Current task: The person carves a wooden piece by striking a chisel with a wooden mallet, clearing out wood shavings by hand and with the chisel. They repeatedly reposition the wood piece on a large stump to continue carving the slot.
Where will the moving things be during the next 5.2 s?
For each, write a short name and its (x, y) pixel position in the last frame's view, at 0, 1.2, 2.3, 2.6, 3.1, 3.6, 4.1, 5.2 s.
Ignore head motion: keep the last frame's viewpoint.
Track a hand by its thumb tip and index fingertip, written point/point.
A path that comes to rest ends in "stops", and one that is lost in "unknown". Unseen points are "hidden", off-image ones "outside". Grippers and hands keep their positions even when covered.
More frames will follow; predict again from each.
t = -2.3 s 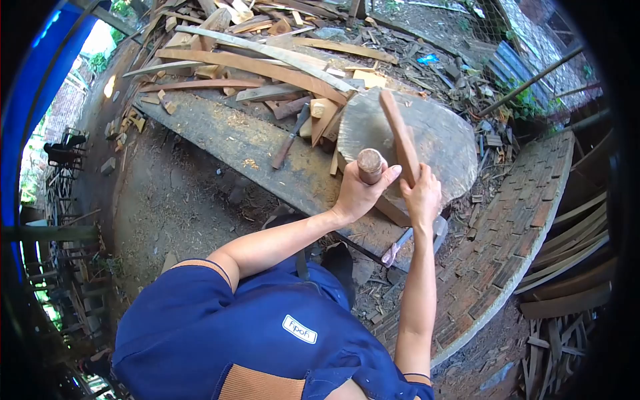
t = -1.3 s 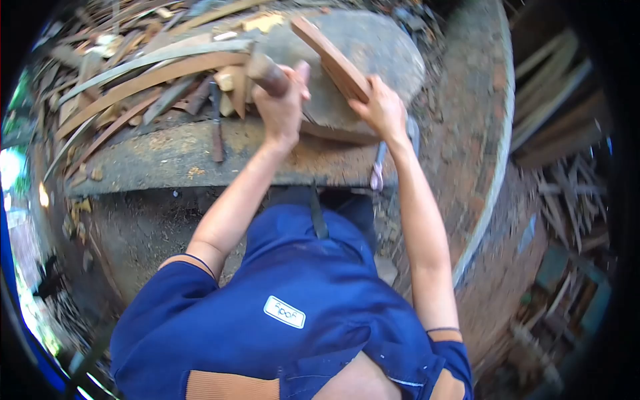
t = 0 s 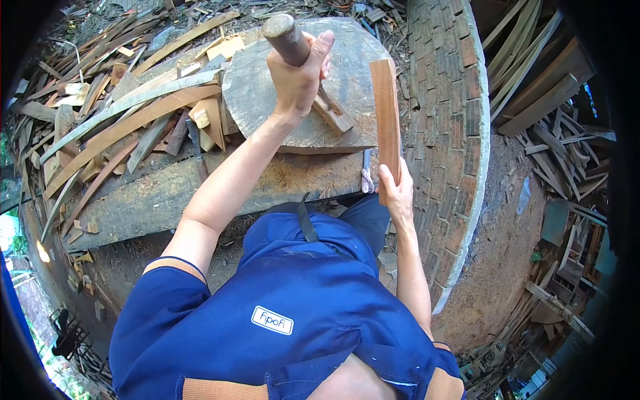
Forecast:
wooden-handled chisel: (299, 60) (335, 84) (267, 93) (266, 59) (318, 54) (323, 46) (292, 30) (328, 35)
long wooden stick mallet: (387, 128) (341, 69) (351, 108) stops
left hand: (332, 38)/(320, 48) (364, 79)/(360, 67) (239, 72)/(248, 82) (262, 19)/(257, 32) (345, 30)/(335, 39) (331, 22)/(329, 24) outside (358, 9)/(336, 12)
right hand: (381, 166)/(384, 155) (404, 158)/(407, 93) (353, 154)/(369, 126) stops

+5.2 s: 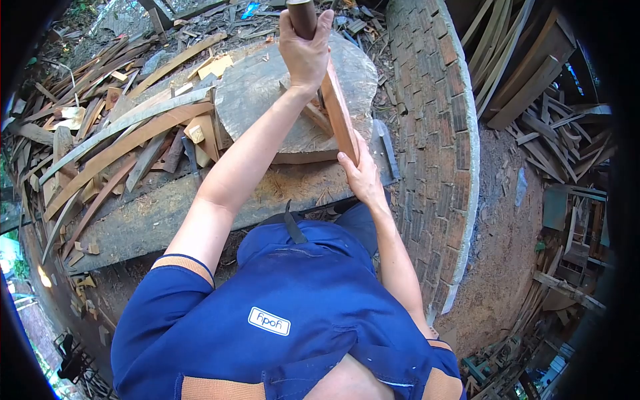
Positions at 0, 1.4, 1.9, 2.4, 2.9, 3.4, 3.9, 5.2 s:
wooden-handled chisel: (308, 42) (340, 46) (271, 64) (284, 50) (336, 53) (356, 64) (337, 47) (314, 43)
long wooden stick mallet: (338, 112) (402, 25) (353, 92) (333, 114) (414, 46) (419, 42) (404, 82) (343, 123)
left hand: (332, 15)/(313, 20) (368, 32)/(344, 26) (270, 25)/(264, 33) (295, 16)/(283, 26) (365, 40)/(341, 35) (382, 55)/(360, 49) (368, 40)/(350, 40) (336, 22)/(322, 31)
right hand: (341, 155)/(355, 129) (419, 63)/(420, 18) (362, 140)/(374, 111) (337, 154)/(349, 125) (409, 87)/(424, 63) (419, 87)/(433, 39) (399, 133)/(417, 98) (346, 163)/(354, 139)

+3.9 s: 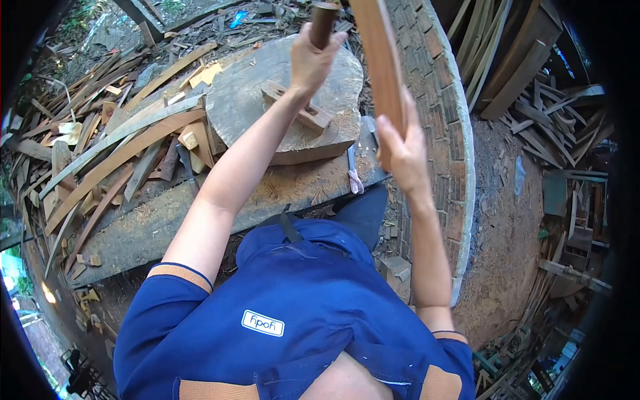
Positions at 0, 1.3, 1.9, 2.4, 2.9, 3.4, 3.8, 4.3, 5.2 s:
wooden-handled chisel: (317, 44) (295, 42) (303, 48) (327, 53) (335, 60) (252, 83) (353, 151) (324, 190) (239, 47)
long wooden stick mallet: (382, 70) (330, 119) (331, 122) (404, 47) (357, 36) (323, 85) (310, 86) stops
left hand: (345, 35)/(329, 37) (314, 21)/(301, 31) (322, 28)/(309, 37) (350, 43)/(331, 41) (357, 51)/(340, 49) (236, 56)/(232, 63) (363, 175)/(400, 160) (337, 212)/(380, 197) (249, 13)/(246, 28)
right hand: (381, 119)/(397, 85) (334, 157)/(342, 134) (335, 157)/(341, 136) (414, 66)/(410, 50) (387, 86)/(392, 50) (320, 127)/(339, 100) (322, 128)/(337, 104) stops

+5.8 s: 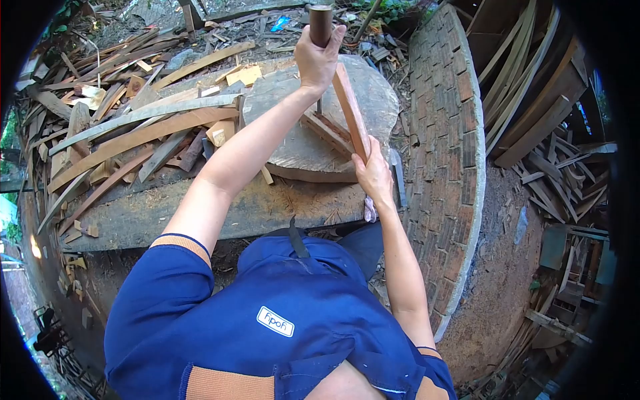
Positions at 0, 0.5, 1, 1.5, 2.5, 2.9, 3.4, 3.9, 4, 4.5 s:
wooden-handled chisel: (320, 50) (338, 58) (350, 67) (351, 67) (274, 92) (291, 65) (300, 74) (315, 79) (312, 77) (331, 90)
long wooden stick mallet: (351, 112) (364, 109) (408, 25) (393, 46) (353, 128) (353, 128) (354, 127) (352, 127) (352, 127) (349, 63)
slotted wooden block: (329, 133) (333, 134) (333, 134) (333, 134) (329, 127) (329, 126) (329, 127) (328, 129) (328, 128) (371, 142)
left hand: (346, 30)/(330, 39) (364, 50)/(341, 48) (377, 60)/(355, 55) (375, 62)/(357, 56) (248, 71)/(256, 78) (317, 45)/(299, 33) (302, 33)/(279, 35) (335, 56)/(310, 45) (339, 63)/(312, 52) (354, 82)/(338, 69)
right hand: (356, 156)/(371, 135) (362, 145)/(371, 132) (424, 50)/(420, 20) (408, 98)/(413, 62) (358, 172)/(373, 145) (356, 172)/(373, 145) (357, 172)/(374, 147) (355, 173)/(373, 148) (357, 173)/(372, 148) (387, 133)/(393, 80)

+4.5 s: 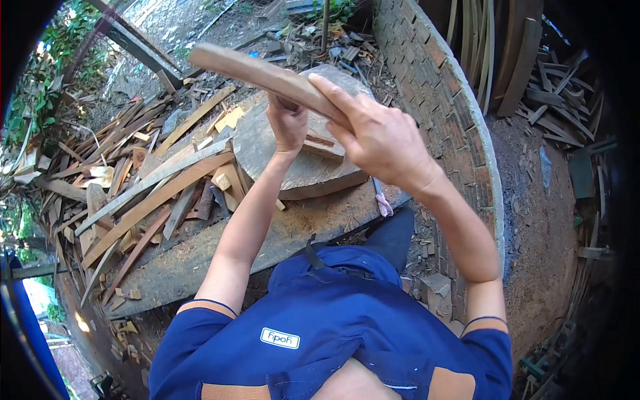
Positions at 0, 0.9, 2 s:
wooden-handled chisel: (289, 108) (270, 119) (267, 108)
long wooden stick mallet: (278, 82) (323, 140) (327, 140)
slotted wooden block: (318, 145) (318, 145) (303, 141)
left hand: (306, 93)/(287, 87) (293, 108)/(278, 103) (275, 88)/(267, 91)
right hand: (338, 126)/(322, 77) (349, 180)/(351, 145) (348, 179)/(350, 150)

